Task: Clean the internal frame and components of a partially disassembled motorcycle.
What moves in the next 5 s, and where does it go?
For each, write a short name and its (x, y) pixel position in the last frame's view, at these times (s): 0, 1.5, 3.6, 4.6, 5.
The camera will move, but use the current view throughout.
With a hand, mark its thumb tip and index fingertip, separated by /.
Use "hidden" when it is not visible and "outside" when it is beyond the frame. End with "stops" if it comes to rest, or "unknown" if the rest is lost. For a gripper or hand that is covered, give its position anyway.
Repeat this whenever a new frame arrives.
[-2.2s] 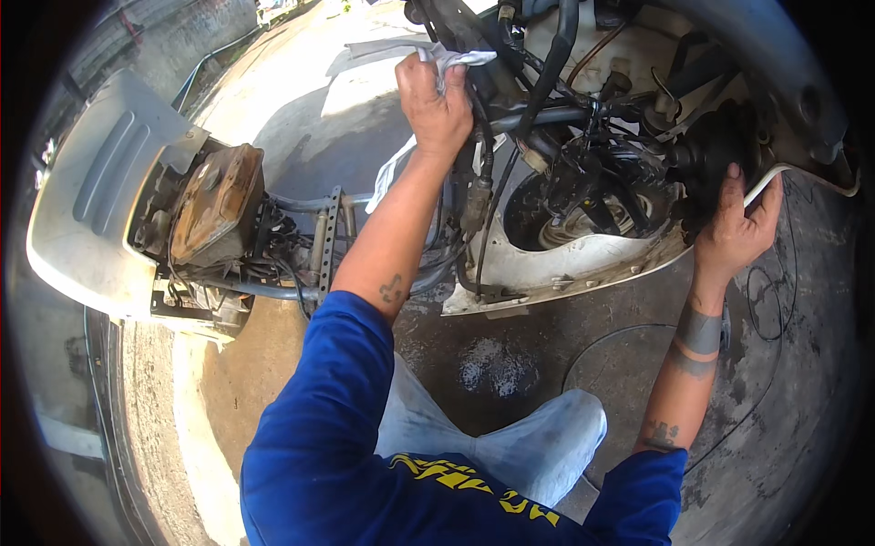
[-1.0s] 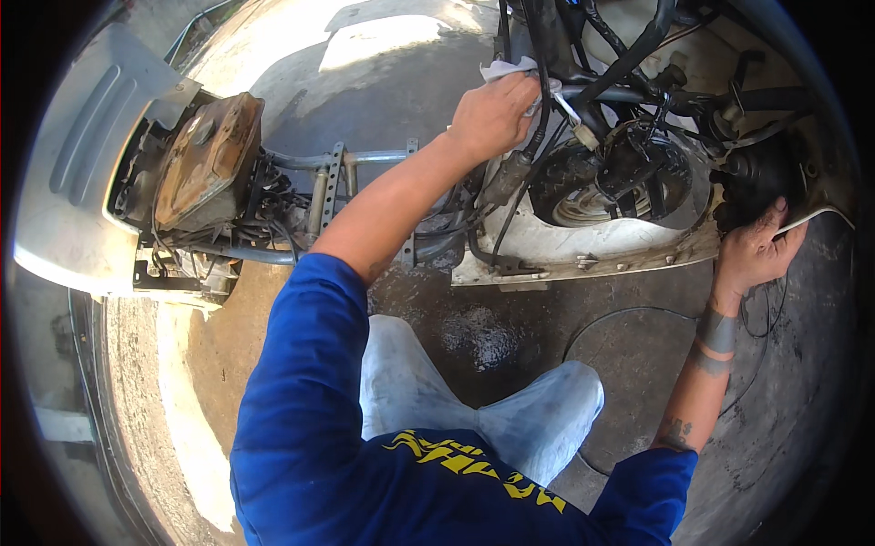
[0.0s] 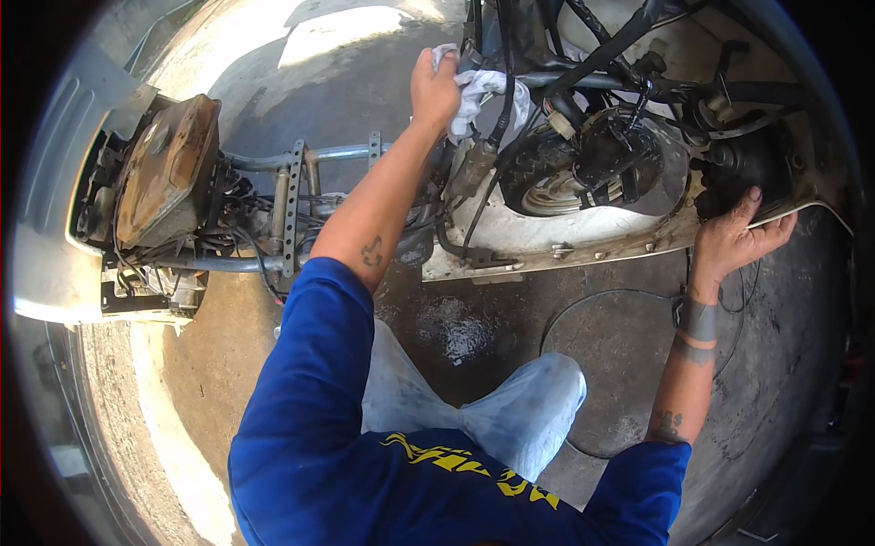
white cleaning rag: (479, 93) (464, 128) (441, 157) (443, 166) (432, 151)
left hand: (451, 57)/(452, 63) (431, 145)/(428, 138) (426, 163)/(423, 154) (431, 162)/(428, 149) (421, 131)/(420, 119)
right hand: (753, 183)/(788, 195) (759, 186)/(772, 203) (756, 191)/(774, 208) (760, 192)/(783, 216) (748, 185)/(770, 210)

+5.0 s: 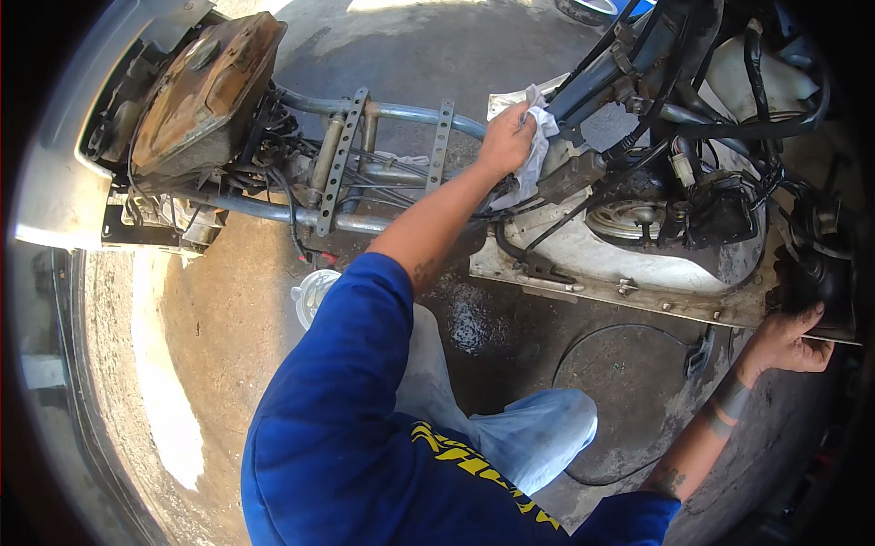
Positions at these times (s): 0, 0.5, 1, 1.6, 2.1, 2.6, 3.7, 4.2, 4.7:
white cleaning rag: (533, 143) (569, 118) (609, 105) (471, 118) (289, 293) (361, 302) (360, 296) (338, 296) (355, 300)
left hand: (528, 118)/(530, 105) (560, 109)/(561, 93) (596, 108)/(595, 90) (439, 96)/(452, 72) (284, 269)/(280, 254) (354, 315)/(359, 292) (353, 313)/(364, 291) (335, 313)/(339, 282) (344, 317)/(349, 295)

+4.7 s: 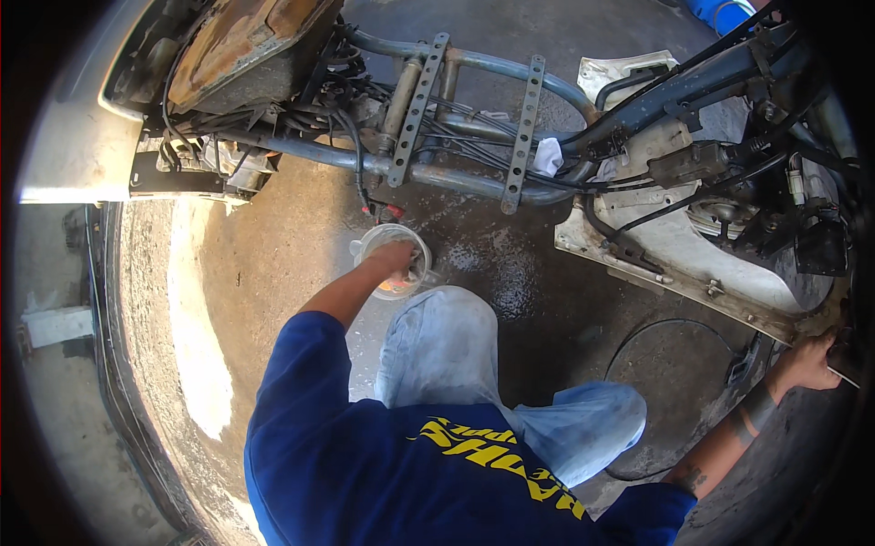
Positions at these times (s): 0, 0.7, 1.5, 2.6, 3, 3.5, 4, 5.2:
white cleaning rag: (412, 262) (385, 153) (393, 148) (394, 108) (408, 105) (409, 125) (417, 105) hidden
left hand: (398, 280)/(405, 256) (391, 155)/(380, 131) (388, 144)/(384, 135) (405, 104)/(400, 95) (406, 88)/(397, 92) (421, 93)/(408, 87) (417, 86)/(420, 69) (418, 106)/(422, 85)
right hand: (838, 324)/(845, 326) (835, 329)/(842, 331) (836, 329)/(843, 335) (826, 351)/(836, 374) (830, 353)/(839, 376) (832, 350)/(838, 372) (826, 341)/(831, 359) (800, 309)/(809, 313)

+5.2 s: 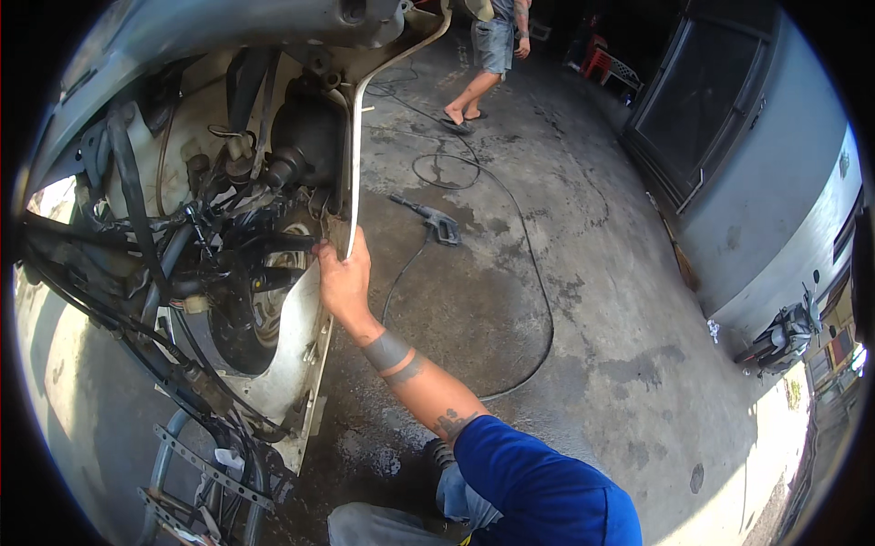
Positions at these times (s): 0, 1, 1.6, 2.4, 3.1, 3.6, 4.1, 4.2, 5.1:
white cleaning rag: hidden outside outside outside (199, 534) (174, 509) outside outside outside
left hand: (197, 528)/(179, 518) outside outside/(227, 545) outside/(219, 545) (177, 527)/(170, 522) (169, 521)/(160, 515) outside outside outside
right hand: (327, 244)/(333, 225) (331, 238)/(337, 221) (350, 217)/(345, 211) (354, 214)/(351, 207) (332, 234)/(331, 220) (339, 237)/(338, 224) (365, 202)/(361, 194) (361, 207)/(363, 196) (367, 190)/(365, 188)

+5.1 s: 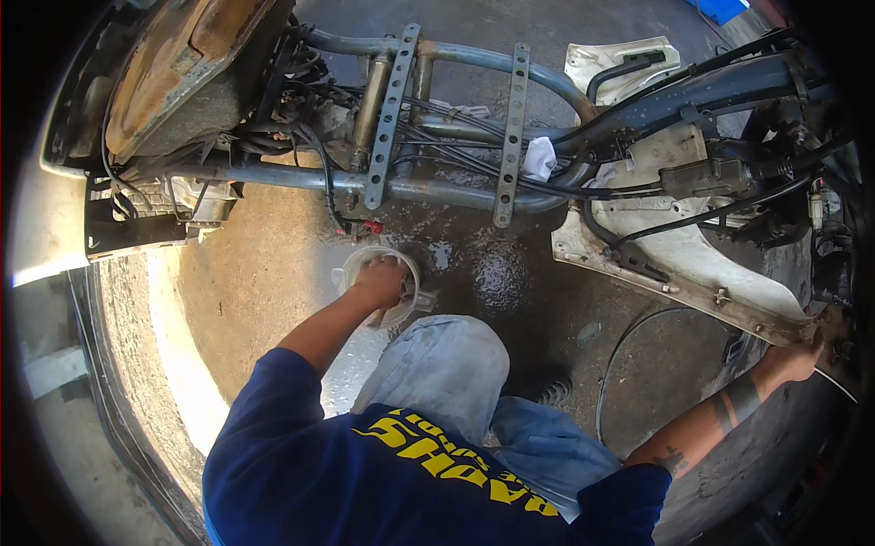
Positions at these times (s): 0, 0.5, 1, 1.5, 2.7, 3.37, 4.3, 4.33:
white cleaning rag: (396, 284) (339, 275) (271, 263) (404, 97) (404, 109) hidden (464, 116) (469, 114)
clear plastic pitcher: (380, 284) (291, 262) (302, 275) stops
left hand: (392, 290)/(400, 268) (332, 276)/(332, 261) (243, 252)/(254, 242) (377, 93)/(378, 79) (392, 118)/(391, 117) (403, 116)/(402, 111) (450, 113)/(447, 104) (458, 116)/(457, 104)
right hand: (819, 331)/(814, 319) (817, 326)/(815, 315) (817, 329)/(814, 316) (815, 326)/(814, 313) (805, 317)/(814, 318) (804, 320)/(811, 320) (811, 332)/(818, 322) (812, 332)/(818, 321)

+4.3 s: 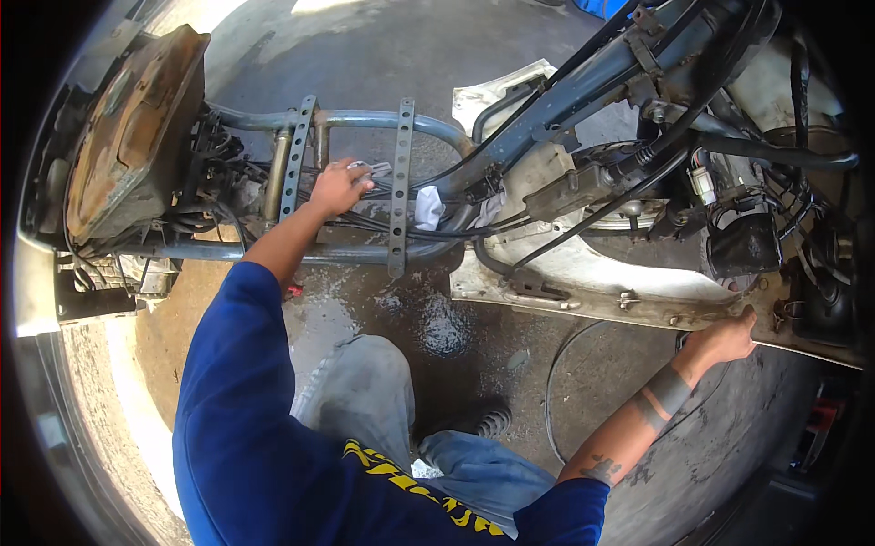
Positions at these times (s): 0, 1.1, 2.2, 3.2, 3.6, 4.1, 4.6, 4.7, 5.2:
white cleaning rag: (369, 173) (371, 182) (328, 185) (377, 184) (387, 184) (386, 187) (385, 190) (386, 190) (366, 180)
left hand: (359, 177)/(358, 165) (357, 187)/(366, 177) (316, 189)/(320, 188) (371, 190)/(373, 179) (371, 172)/(380, 161) (375, 196)/(389, 171) (390, 200)/(391, 175) (377, 200)/(385, 176) (349, 188)/(363, 171)

